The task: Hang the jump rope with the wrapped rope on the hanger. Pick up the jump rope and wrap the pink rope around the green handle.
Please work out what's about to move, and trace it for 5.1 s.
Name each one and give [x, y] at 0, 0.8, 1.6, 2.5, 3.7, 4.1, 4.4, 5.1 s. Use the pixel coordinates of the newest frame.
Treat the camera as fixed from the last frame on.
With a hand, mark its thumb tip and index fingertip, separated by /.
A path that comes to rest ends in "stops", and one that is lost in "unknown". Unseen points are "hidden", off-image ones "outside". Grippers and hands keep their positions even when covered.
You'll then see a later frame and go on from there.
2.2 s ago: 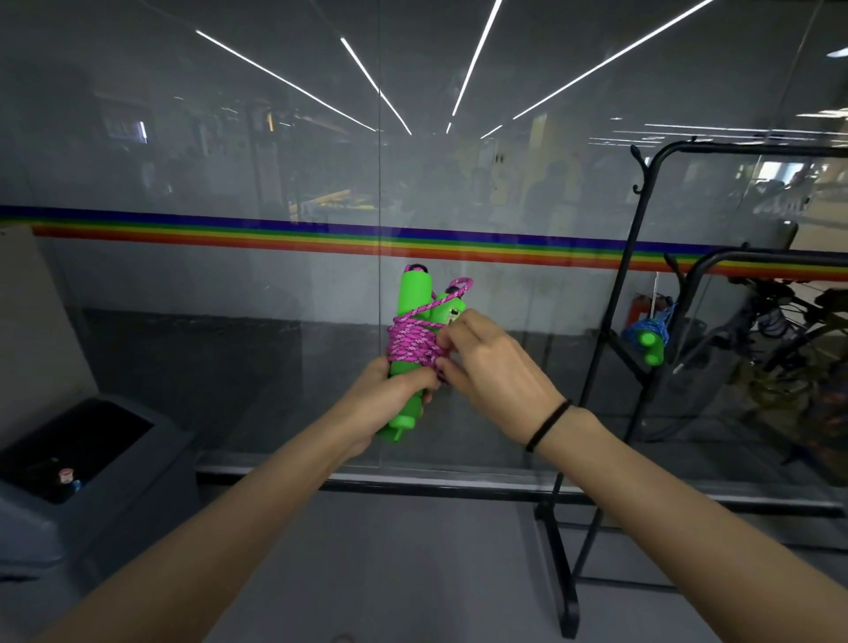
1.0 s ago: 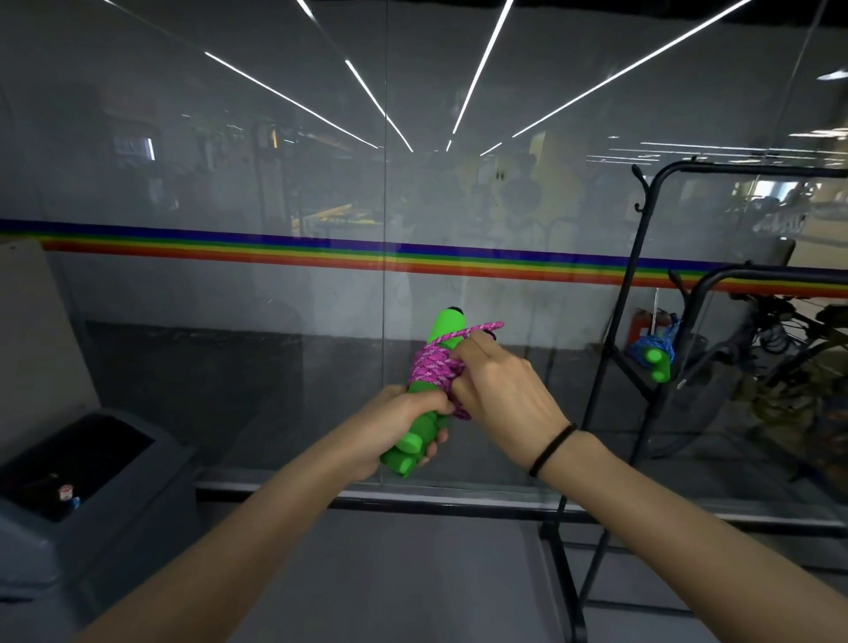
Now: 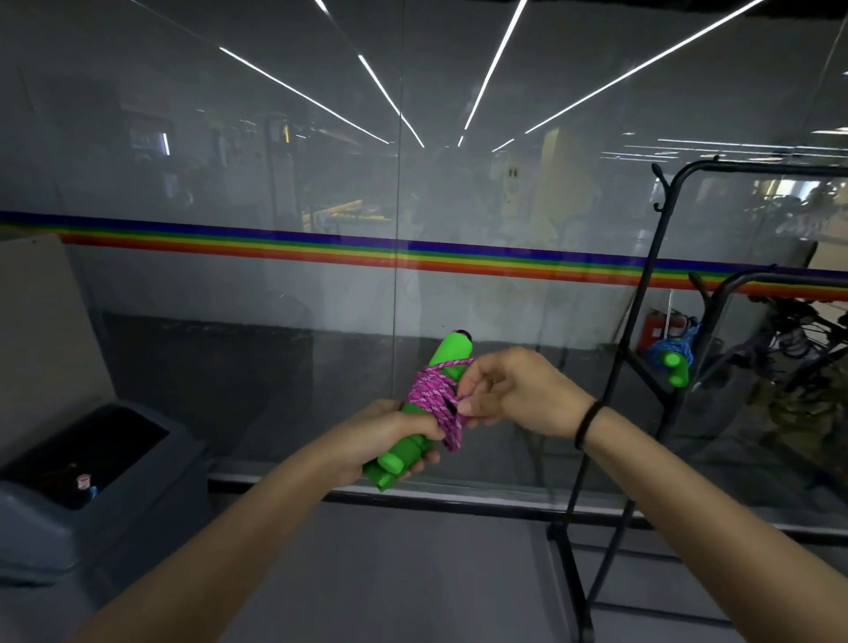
magenta braided jump rope with green handles: [433, 394] [389, 394] [429, 473] [593, 412] [671, 335] [667, 335] [667, 335] hidden
left hand: [448, 438]/[447, 440] [402, 428]/[400, 431] [461, 502]/[458, 477] [597, 364]/[599, 358] [659, 296]/[665, 294] [522, 347]/[527, 348] [409, 471]/[413, 479] outside
right hand: [451, 410]/[455, 404] [479, 369]/[479, 373] [463, 418]/[450, 415] [614, 355]/[616, 346] [710, 293]/[716, 290] [598, 346]/[596, 348] [474, 471]/[472, 475] outside

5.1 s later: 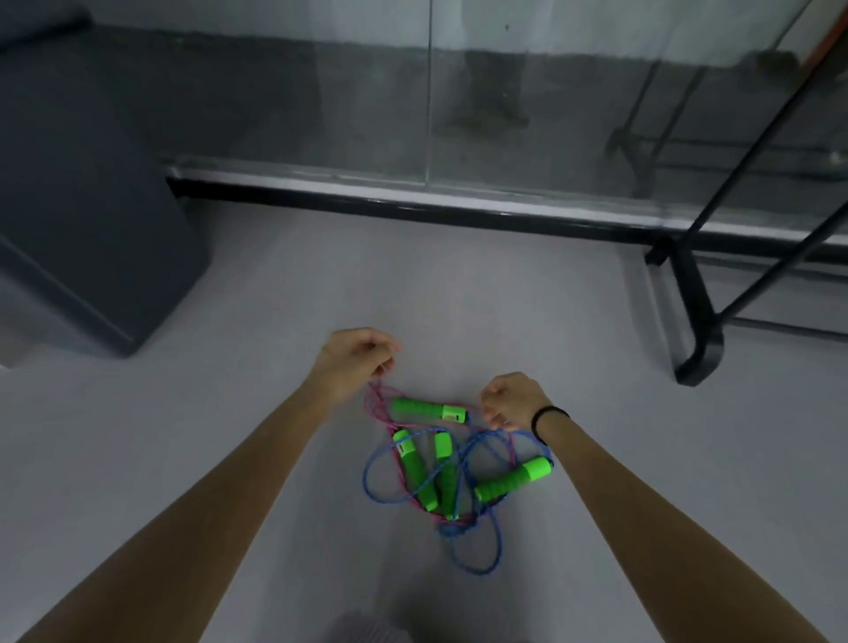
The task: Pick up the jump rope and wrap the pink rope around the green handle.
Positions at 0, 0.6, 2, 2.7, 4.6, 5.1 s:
blue jump rope with green handles: [485, 477] [499, 492] [457, 484] [461, 505] [457, 365] outside
plain pink jump rope with green handles: [411, 448] [411, 448] [411, 448] [411, 448] [413, 487] [438, 298]
left hand: [387, 350]/[397, 349] [388, 420]/[399, 420] [425, 454]/[423, 465] [407, 433]/[405, 392] [406, 381]/[407, 400] outside
right hand: [488, 403]/[485, 410] [491, 479]/[509, 477] [432, 479]/[432, 481] [439, 514]/[442, 510] [459, 377]/[472, 364] outside

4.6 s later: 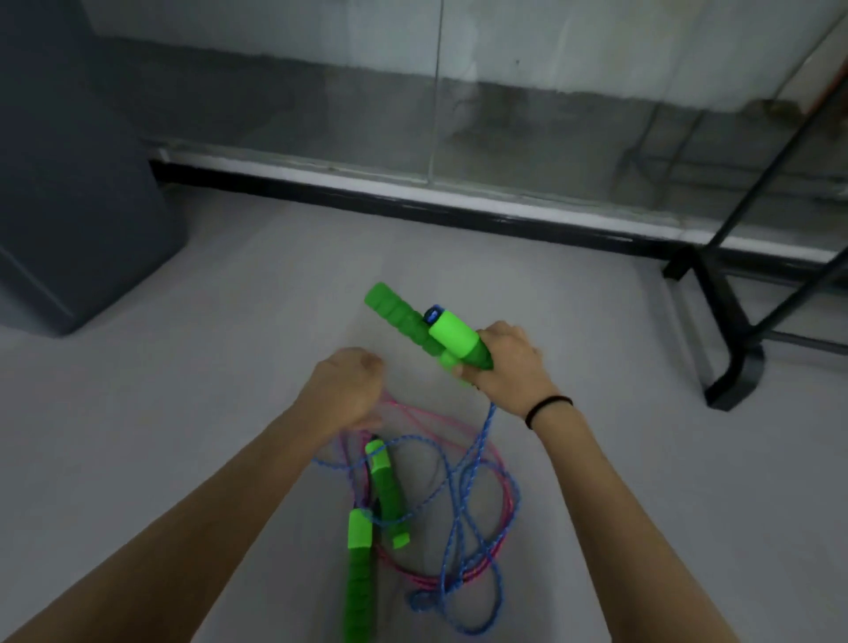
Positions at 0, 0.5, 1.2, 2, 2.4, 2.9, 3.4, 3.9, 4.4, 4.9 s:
right hand: [449, 361]/[467, 348] outside unknown

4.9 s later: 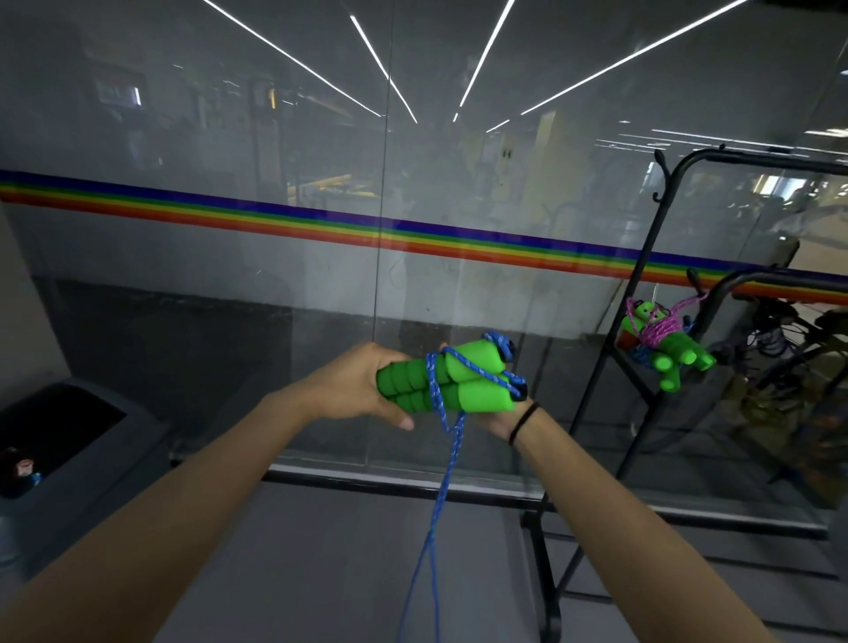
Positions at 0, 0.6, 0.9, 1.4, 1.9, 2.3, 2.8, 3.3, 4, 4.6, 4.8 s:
blue jump rope with green handles: [443, 381] [435, 363] [456, 409] [426, 340] [436, 405] [450, 343] [427, 350] [469, 389] [429, 384] [454, 415] [445, 346]
left hand: [414, 432]/[419, 401] [422, 417]/[432, 343] [418, 440]/[448, 401] [418, 383]/[418, 353] [395, 429]/[407, 397] [433, 398]/[444, 368] [412, 391]/[395, 371] [445, 438]/[465, 403] [404, 422]/[396, 380] [429, 463]/[451, 434] [444, 409]/[454, 377]
right hand: [443, 359]/[447, 368] [441, 388]/[458, 387] [440, 359]/[445, 361] [440, 357]/[437, 390] [432, 395]/[448, 392] [458, 347]/[462, 364] [441, 382]/[453, 396] [471, 382]/[469, 372] [446, 406]/[452, 405] [458, 387]/[450, 380] [458, 359]/[454, 372]

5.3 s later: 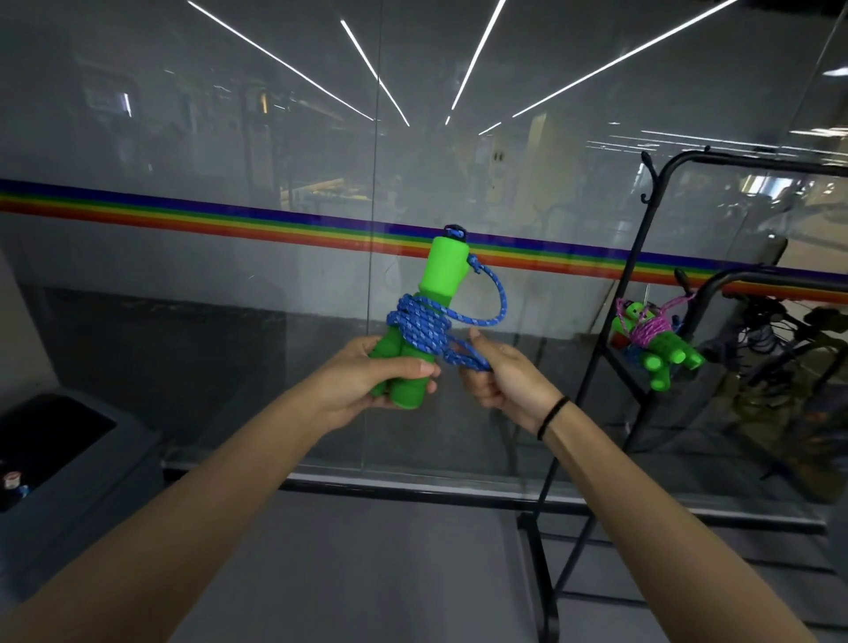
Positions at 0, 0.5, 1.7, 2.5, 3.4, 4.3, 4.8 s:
blue jump rope with green handles: [421, 326] [407, 326] [440, 353] [395, 328] [388, 365] [388, 376] [410, 394]
left hand: [432, 375]/[439, 367] [423, 362]/[418, 358] [451, 386]/[453, 388] [417, 342]/[422, 349] [414, 398]/[407, 400] [402, 394]/[407, 397] [432, 436]/[411, 437]
right hand: [467, 327]/[465, 363] [467, 354]/[461, 371] [504, 408]/[511, 396] [461, 396]/[474, 400] [507, 426]/[516, 429] [562, 422]/[572, 429] [511, 428]/[518, 430]

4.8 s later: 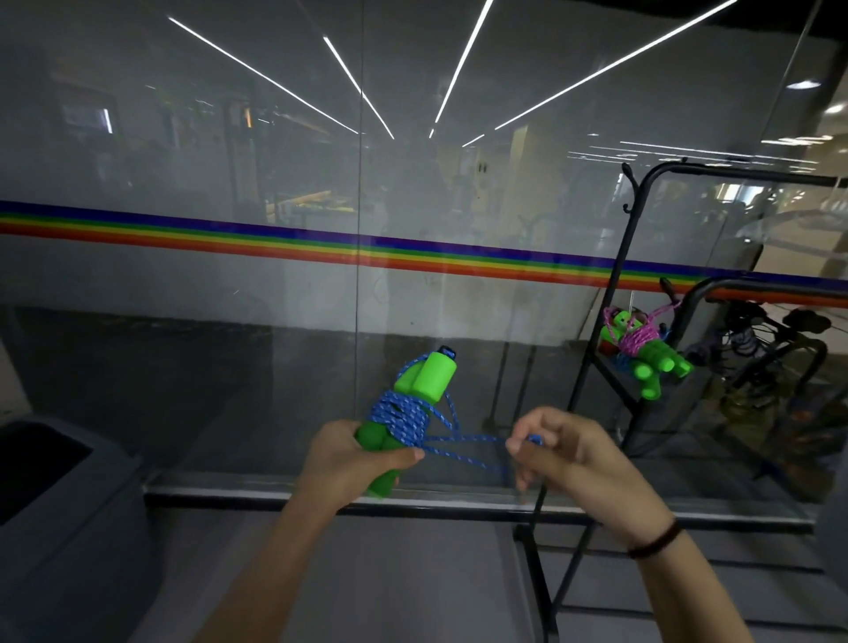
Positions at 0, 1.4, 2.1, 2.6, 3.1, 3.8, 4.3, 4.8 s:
blue jump rope with green handles: [400, 416] [487, 485] [437, 417] [451, 388] [450, 399] [441, 380] [428, 383] [423, 377]
left hand: [424, 459]/[402, 460] [489, 502]/[486, 491] [479, 459]/[469, 441] [497, 424]/[464, 382] [488, 438]/[451, 395] [477, 420]/[438, 373] [484, 416]/[469, 406] [473, 408]/[464, 400]
right hand: [506, 450]/[513, 452] [439, 409]/[446, 406] [462, 389]/[490, 372] [498, 402]/[486, 386] [486, 421]/[478, 407] [492, 432]/[504, 418] [449, 467]/[463, 446] [478, 437]/[491, 438]

